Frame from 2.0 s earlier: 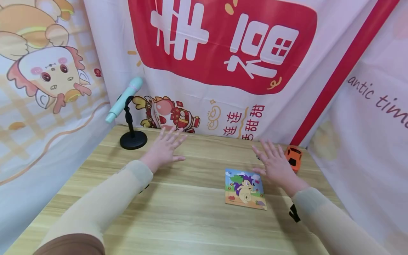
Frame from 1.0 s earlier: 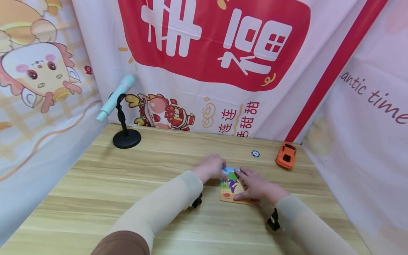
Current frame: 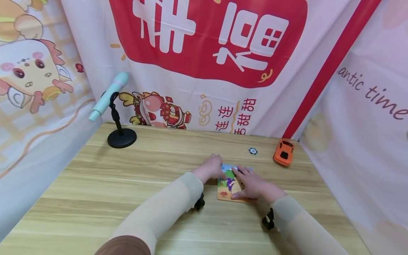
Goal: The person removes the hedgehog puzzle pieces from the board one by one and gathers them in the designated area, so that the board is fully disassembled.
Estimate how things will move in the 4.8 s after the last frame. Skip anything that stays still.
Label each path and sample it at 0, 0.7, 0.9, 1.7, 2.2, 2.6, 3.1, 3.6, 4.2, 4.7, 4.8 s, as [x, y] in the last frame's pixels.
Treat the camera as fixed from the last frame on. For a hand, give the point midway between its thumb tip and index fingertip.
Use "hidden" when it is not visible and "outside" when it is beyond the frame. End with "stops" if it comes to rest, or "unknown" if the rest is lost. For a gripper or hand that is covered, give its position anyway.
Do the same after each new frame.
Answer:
blue and green corner puzzle piece: [226, 170] [226, 169] [214, 162] [144, 152] stops
left hand: [222, 171] [218, 162] [207, 156] [137, 147] [145, 145] [191, 149] [226, 171] [228, 173] [229, 173] [228, 169] [228, 169]

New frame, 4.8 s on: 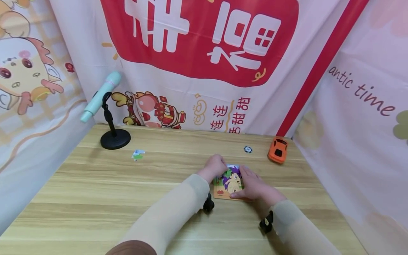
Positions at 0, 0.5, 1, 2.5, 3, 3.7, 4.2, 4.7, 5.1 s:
green and purple puzzle piece: [231, 171] [222, 164] [170, 152] [160, 155] stops
left hand: [224, 168] [212, 162] [161, 149] [203, 161] [234, 175] [234, 176] [235, 175] [235, 175] [230, 170]

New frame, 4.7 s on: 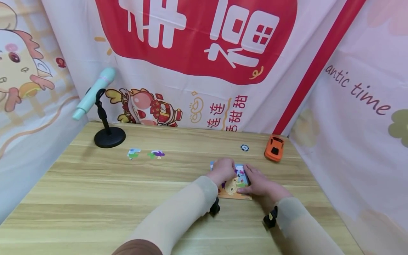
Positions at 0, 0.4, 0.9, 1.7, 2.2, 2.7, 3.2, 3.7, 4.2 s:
blue, purple and pink corner puzzle piece: [240, 170] [236, 167] [194, 151] [179, 156] stops
left hand: [232, 174] [228, 169] [190, 154] [175, 156] [213, 177] [214, 179] [214, 179] [214, 178] [214, 172]

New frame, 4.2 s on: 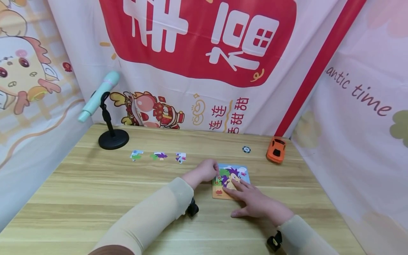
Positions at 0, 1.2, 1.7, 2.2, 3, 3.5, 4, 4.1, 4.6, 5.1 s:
puzzle piece with purple spines and grass: [222, 179] [179, 174] [129, 174] stops
beige hedgehog body puzzle piece: [231, 181] [231, 181] [231, 181] [231, 181] [231, 181] [231, 181] [233, 181] [233, 181] [232, 179] [205, 167]
left hand: [216, 173] [172, 167] [121, 168] [128, 164] [219, 175] [226, 181] [228, 180] [227, 179] [224, 172] [199, 161]

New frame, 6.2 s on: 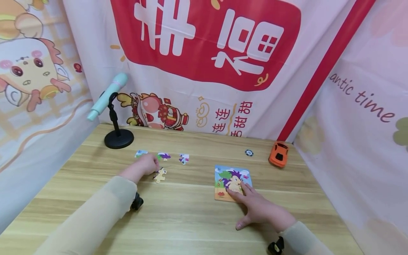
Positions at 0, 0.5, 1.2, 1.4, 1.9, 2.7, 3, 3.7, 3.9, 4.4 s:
hedgehog nose puzzle piece: hidden hidden hidden hidden [245, 184] [242, 179] [218, 172] [184, 177] [183, 177] hidden
left hand: [155, 167] [198, 163] [236, 184] [237, 184] [238, 183] [234, 172] [211, 165] [176, 170] [176, 170] [206, 177]

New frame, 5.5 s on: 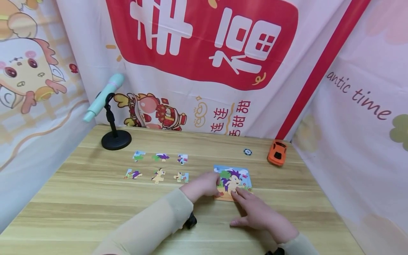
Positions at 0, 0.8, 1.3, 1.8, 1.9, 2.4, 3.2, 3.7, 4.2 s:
orange corner puzzle piece with red apple: [221, 193] [222, 189] [186, 179] [131, 190] [128, 194] [125, 196] stops
left hand: [217, 190] [216, 182] [181, 172] [125, 185] [121, 188] [123, 186] [197, 171] [223, 191] [227, 192]

